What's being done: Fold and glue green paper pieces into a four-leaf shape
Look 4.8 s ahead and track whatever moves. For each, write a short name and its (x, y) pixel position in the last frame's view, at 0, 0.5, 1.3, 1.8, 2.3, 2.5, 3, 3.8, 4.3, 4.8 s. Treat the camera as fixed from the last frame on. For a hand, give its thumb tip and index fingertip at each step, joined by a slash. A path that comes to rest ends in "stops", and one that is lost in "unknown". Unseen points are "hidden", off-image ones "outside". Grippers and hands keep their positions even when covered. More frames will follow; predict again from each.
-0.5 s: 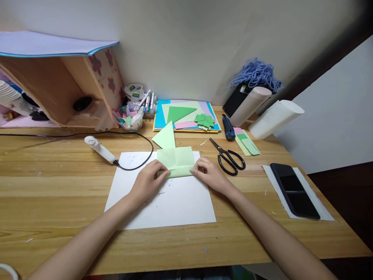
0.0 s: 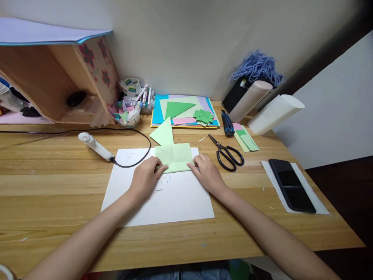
light green rectangular folding paper: (174, 158) (175, 157) (173, 157) (173, 160) (178, 159) (180, 166) (185, 174) (182, 174) (179, 174) (178, 185)
left hand: (165, 167)/(160, 169) (166, 166)/(168, 162) (152, 182)/(169, 173) (151, 180)/(161, 178) (170, 170)/(173, 170) (167, 163)/(169, 160) (175, 175)/(182, 163) (170, 167)/(165, 157) (169, 167)/(167, 162) (172, 170)/(169, 172)
right hand: (189, 164)/(195, 169) (188, 164)/(194, 166) (185, 176)/(174, 171) (200, 176)/(190, 172) (193, 166)/(191, 167) (195, 159)/(195, 162) (192, 159)/(194, 162) (197, 160)/(201, 165) (194, 160)/(199, 165) (191, 167)/(196, 170)

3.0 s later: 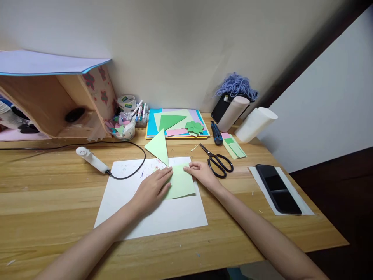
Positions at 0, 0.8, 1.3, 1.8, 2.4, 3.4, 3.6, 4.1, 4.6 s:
light green rectangular folding paper: (178, 183) (175, 183) (172, 183) (172, 194) (177, 172) (182, 156) (184, 156) (190, 153) (192, 152)
left hand: (169, 184)/(175, 172) (163, 177)/(160, 167) (162, 176)/(161, 172) (165, 180)/(163, 181) (178, 180)/(187, 180) (190, 164)/(191, 167) (187, 163)/(186, 164) (181, 156)/(183, 159) (185, 161)/(184, 162)
right hand: (184, 168)/(187, 171) (188, 168)/(193, 173) (186, 169)/(191, 173) (183, 176)/(188, 178) (197, 184)/(189, 186) (199, 167)/(200, 165) (199, 167)/(200, 165) (204, 160)/(208, 161) (206, 159)/(208, 156)

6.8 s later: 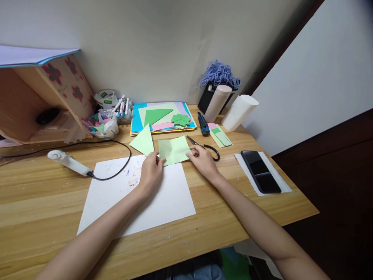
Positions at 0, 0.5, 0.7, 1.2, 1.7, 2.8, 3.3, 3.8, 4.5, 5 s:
light green rectangular folding paper: (174, 150) (173, 150) (171, 150) (172, 150) (171, 145) (177, 172) stops
left hand: (164, 159)/(163, 157) (163, 159)/(164, 156) (163, 159)/(164, 157) (162, 160)/(162, 160) (163, 153)/(158, 149) (170, 166)/(172, 164) (171, 166)/(171, 160) (170, 166)/(172, 159) stops
right hand: (188, 153)/(189, 150) (170, 174)/(167, 161) (177, 166)/(177, 154) (181, 161)/(187, 146) (188, 156)/(184, 152) (182, 160)/(182, 158) (182, 165)/(175, 164) (182, 167)/(174, 165) (183, 168)/(172, 167) (184, 180)/(175, 168)

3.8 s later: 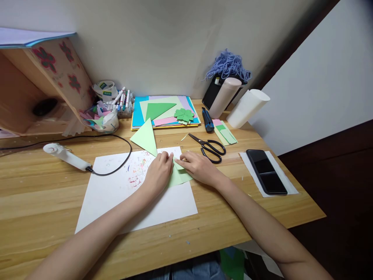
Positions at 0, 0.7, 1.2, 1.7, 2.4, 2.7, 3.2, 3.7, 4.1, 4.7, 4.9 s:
left hand: (172, 163)/(174, 156) (171, 164)/(174, 155) (172, 164)/(174, 153) (174, 170)/(176, 161) (166, 164)/(159, 155) (166, 163)/(162, 163) (167, 170)/(176, 164) (167, 169)/(175, 165) (167, 172)/(176, 166) (170, 174)/(173, 175) (168, 176)/(173, 174)
right hand: (184, 164)/(176, 163) (185, 166)/(173, 164) (186, 178)/(177, 165) unknown

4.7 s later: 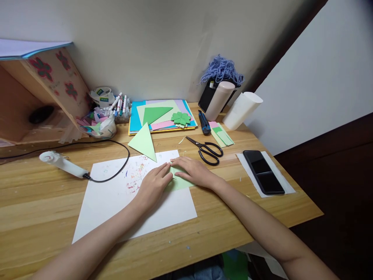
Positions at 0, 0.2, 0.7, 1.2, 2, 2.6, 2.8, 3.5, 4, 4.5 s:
light green rectangular folding paper: (175, 179) (175, 179) (172, 178) (173, 178) (168, 172) stops
left hand: (168, 178)/(171, 179) (167, 180)/(171, 178) (165, 194)/(168, 186) (165, 183)/(164, 184) (161, 183)/(168, 180) (161, 176)/(161, 181) (160, 174)/(157, 180) (160, 175)/(160, 169) (157, 177)/(167, 166) (166, 181)/(170, 169)
right hand: (176, 174)/(171, 167) (177, 174)/(172, 168) (174, 177)/(172, 168) (176, 171)/(173, 166) (178, 177)/(177, 182) (172, 170)/(177, 171) (171, 169)/(178, 170) (172, 169)/(174, 166) (180, 177)/(171, 180) (180, 174)/(174, 175)

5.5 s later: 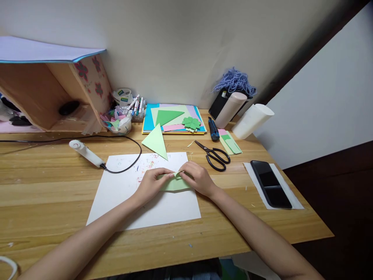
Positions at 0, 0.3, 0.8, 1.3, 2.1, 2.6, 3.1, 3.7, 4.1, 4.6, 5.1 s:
light green rectangular folding paper: (176, 183) (176, 183) (176, 185) (176, 186) (174, 174) (174, 178) (173, 181) (175, 181) (176, 184) (175, 182) (173, 169)
left hand: (173, 175)/(177, 175) (173, 175)/(174, 178) (175, 178)/(175, 180) (175, 179)/(175, 183) (166, 168)/(170, 166) (168, 174)/(171, 174) (170, 172)/(171, 177) (173, 176)/(169, 180) (173, 178)/(169, 183) (173, 172)/(171, 178) (171, 163)/(169, 167)
right hand: (181, 174)/(179, 176) (180, 173)/(181, 178) (178, 172)/(180, 177) (176, 175)/(177, 178) (182, 169)/(185, 170) (178, 174)/(176, 170) (175, 174)/(175, 175) (176, 173)/(176, 176) (176, 176)/(176, 177) (175, 171)/(176, 172) (174, 163)/(175, 162)

